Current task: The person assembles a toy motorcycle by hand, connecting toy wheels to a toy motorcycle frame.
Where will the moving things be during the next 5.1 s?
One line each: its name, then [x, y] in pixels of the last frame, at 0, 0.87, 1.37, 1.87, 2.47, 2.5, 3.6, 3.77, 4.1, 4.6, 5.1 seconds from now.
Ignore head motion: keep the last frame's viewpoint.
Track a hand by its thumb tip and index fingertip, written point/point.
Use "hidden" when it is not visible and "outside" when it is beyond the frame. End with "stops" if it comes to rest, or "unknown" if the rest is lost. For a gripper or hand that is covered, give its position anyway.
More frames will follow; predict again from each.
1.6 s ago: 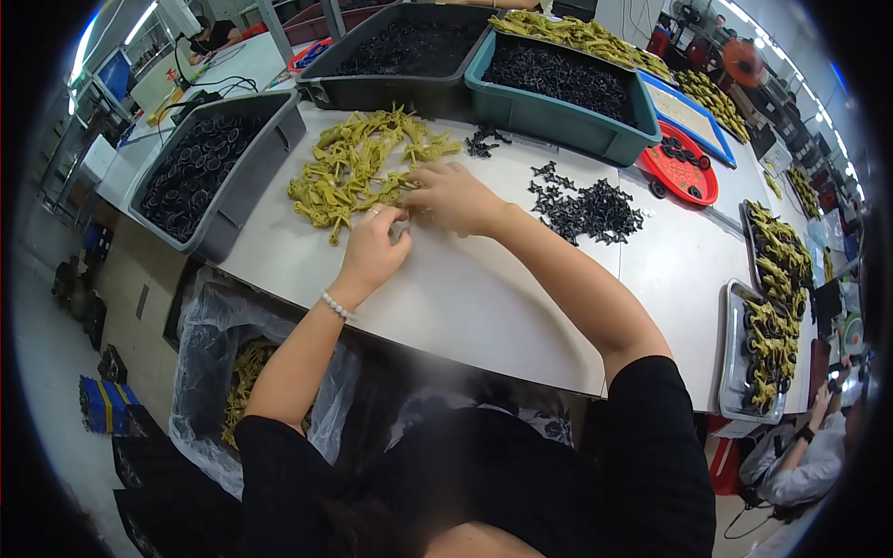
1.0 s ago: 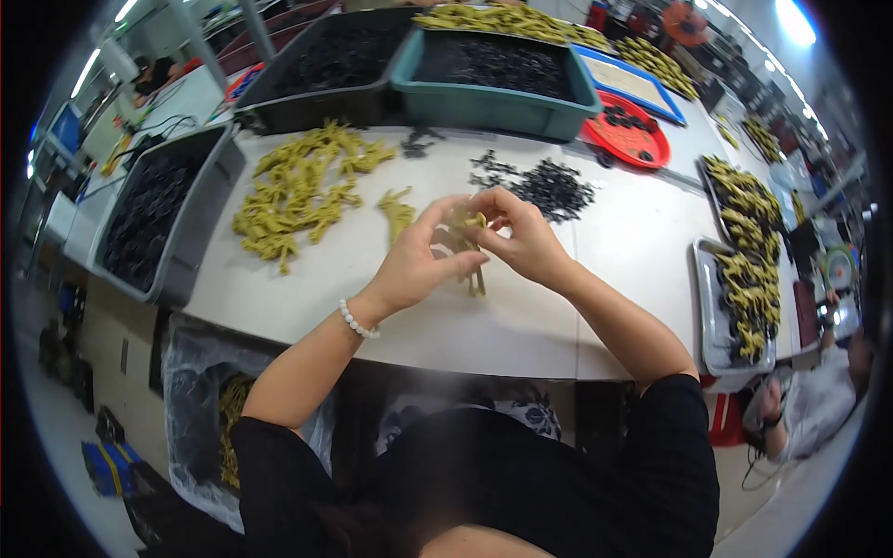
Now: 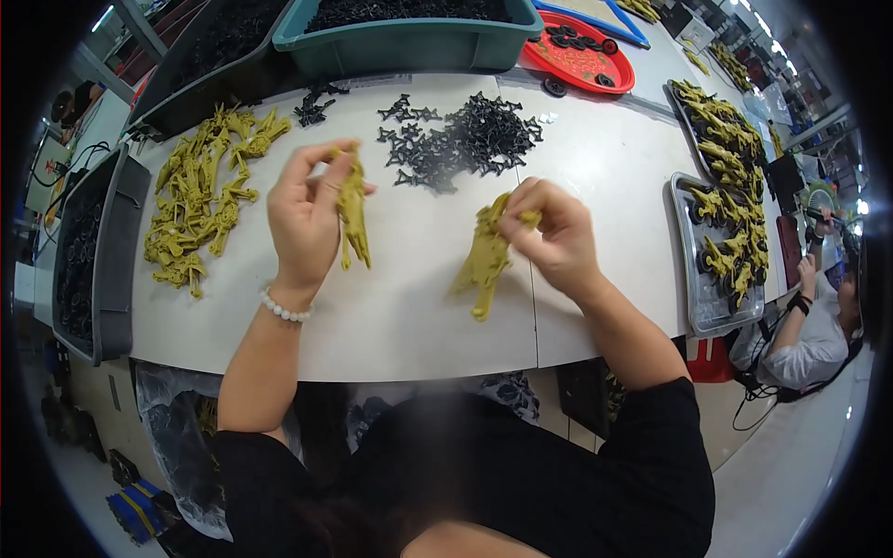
yellow toy motorcycle frame: [352, 206] [408, 227] [418, 240] [434, 246] [431, 250] [432, 250] [425, 241] [424, 243] [422, 239] [427, 240] [420, 219]
yellow toy motorcycle frame: [487, 254] [435, 320] stops
small black plastic kickstand: hidden hidden [512, 167] [473, 234] hidden hidden [450, 239] [450, 239] [450, 238] [448, 241] [457, 228]
left hand: [364, 174]/[371, 168] [413, 210]/[438, 196] [419, 224]/[445, 206] [432, 232]/[455, 220] [428, 226]/[446, 222] [427, 226]/[445, 221] [422, 220]/[436, 213] [420, 218]/[433, 211] [422, 218]/[436, 209] [426, 227]/[434, 214] [423, 224]/[432, 200]
right hand: [503, 224]/[512, 220] [502, 203]/[496, 180] [515, 173]/[522, 165] [484, 243]/[470, 223] [478, 259]/[460, 249] [477, 261]/[458, 248] [469, 249]/[454, 239] [467, 257]/[450, 249] [463, 241]/[451, 227] [468, 248]/[453, 240] [470, 234]/[461, 216]

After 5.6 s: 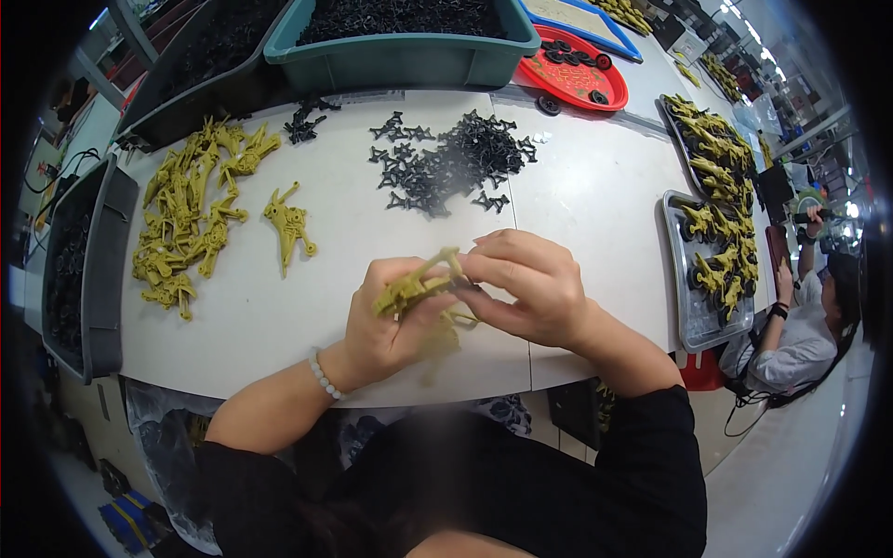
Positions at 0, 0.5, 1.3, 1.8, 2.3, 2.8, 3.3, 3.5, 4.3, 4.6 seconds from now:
yellow toy motorcycle frame: [416, 285] [396, 257] [428, 280] [439, 329] [384, 243] [415, 253] [460, 284] [456, 281] [452, 291] [453, 297]
small black plastic kickstand: [459, 282] [459, 274] hidden hidden [431, 263] [453, 263] [486, 311] [475, 310] hidden hidden
small black plastic handlebar piece: hidden hidden hidden hidden hidden hidden [522, 248] [511, 240] [467, 264] [474, 259]
left hand: [446, 303]/[428, 266] [413, 264]/[420, 259] [442, 291]/[429, 285] [454, 323]/[444, 299] [398, 236]/[419, 241] [392, 218]/[452, 232] [456, 281]/[454, 275] [453, 285]/[450, 271] [451, 286]/[450, 280] [449, 287]/[450, 283]
right hand: [470, 282]/[460, 257] [469, 283]/[463, 269] [464, 283]/[462, 296] [463, 293]/[459, 308] [376, 141]/[365, 129] [409, 148]/[389, 132] [533, 258]/[543, 243] [519, 255]/[527, 237] [483, 274]/[475, 276] [488, 268]/[479, 274]

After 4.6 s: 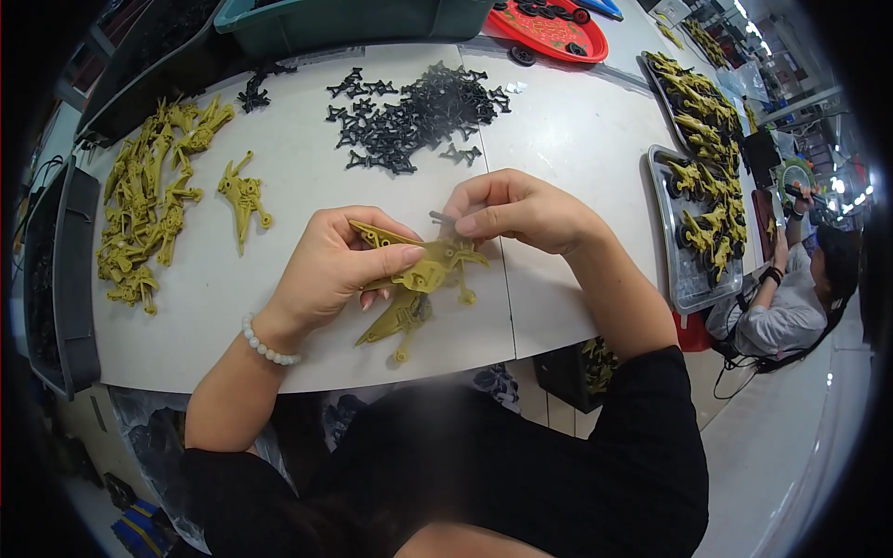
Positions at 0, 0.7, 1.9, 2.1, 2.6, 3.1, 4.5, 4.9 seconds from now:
yellow toy motorcycle frame: [423, 261] [408, 266] [398, 243] [386, 226] [379, 219] [396, 227] [479, 227] [479, 227]
small black plastic kickstand: hidden hidden [436, 273] [426, 250] [423, 240] [429, 258] hidden hidden
small black plastic handlebar piece: [444, 218] [425, 228] [400, 197] [381, 187] [372, 177] [384, 185] hidden hidden
black spoked toy wheel: [522, 54] [522, 54] [531, 69] [488, 94] [461, 193] [457, 213] [524, 237] [524, 237]
left hand: [417, 250]/[418, 246] [395, 219]/[407, 230] [391, 221]/[433, 209] [375, 204]/[418, 193] [365, 195]/[405, 183] [376, 207]/[416, 198] [52, 314]/[44, 325] [68, 296]/[63, 312]
right hand: [460, 226]/[451, 235] [449, 236]/[435, 232] [534, 78]/[533, 62] [498, 118]/[488, 72] [482, 227]/[451, 169] [481, 239]/[453, 192] [586, 111]/[575, 110] [550, 75]/[537, 74]

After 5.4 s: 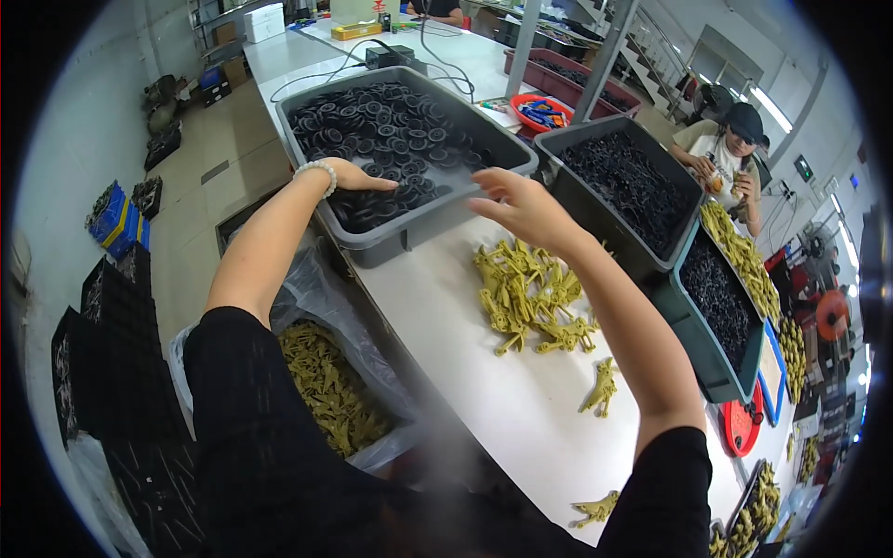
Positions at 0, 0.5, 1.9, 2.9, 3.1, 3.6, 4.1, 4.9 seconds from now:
yellow toy motorcycle frame: [599, 509] [599, 509] [599, 509] [599, 509] [599, 509] [599, 509] [599, 509] [594, 488]
bunch of black toy wheels: hidden [396, 203] [393, 170] [706, 387] [721, 433] [702, 468] [707, 475] [711, 475]
left hand: [395, 193]/[361, 178] [363, 225]/[367, 192] [412, 149]/[402, 146] [732, 374]/[720, 355] [742, 426]/[734, 403] [729, 453]/[717, 432] [733, 469]/[730, 434] [580, 498]/[595, 473]
right hand: [476, 203]/[479, 180] [423, 220]/[427, 180] [402, 176]/[401, 142] [710, 396]/[723, 350] [722, 443]/[739, 403] [705, 475]/[724, 452] [694, 496]/[709, 483] [668, 514]/[687, 495]

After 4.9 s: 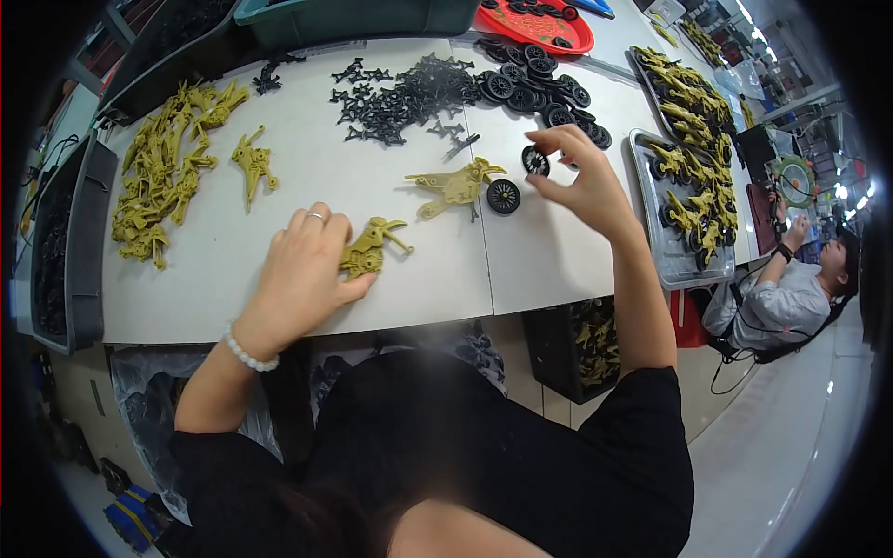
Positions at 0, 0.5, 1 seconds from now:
black spoked toy wheel: [536, 160] [432, 206] [425, 208]
left hand: [368, 275]/[346, 238] [383, 145]/[382, 138] [384, 157]/[380, 152]
right hand: [534, 180]/[531, 138] [444, 225]/[416, 189] [441, 227]/[406, 188]

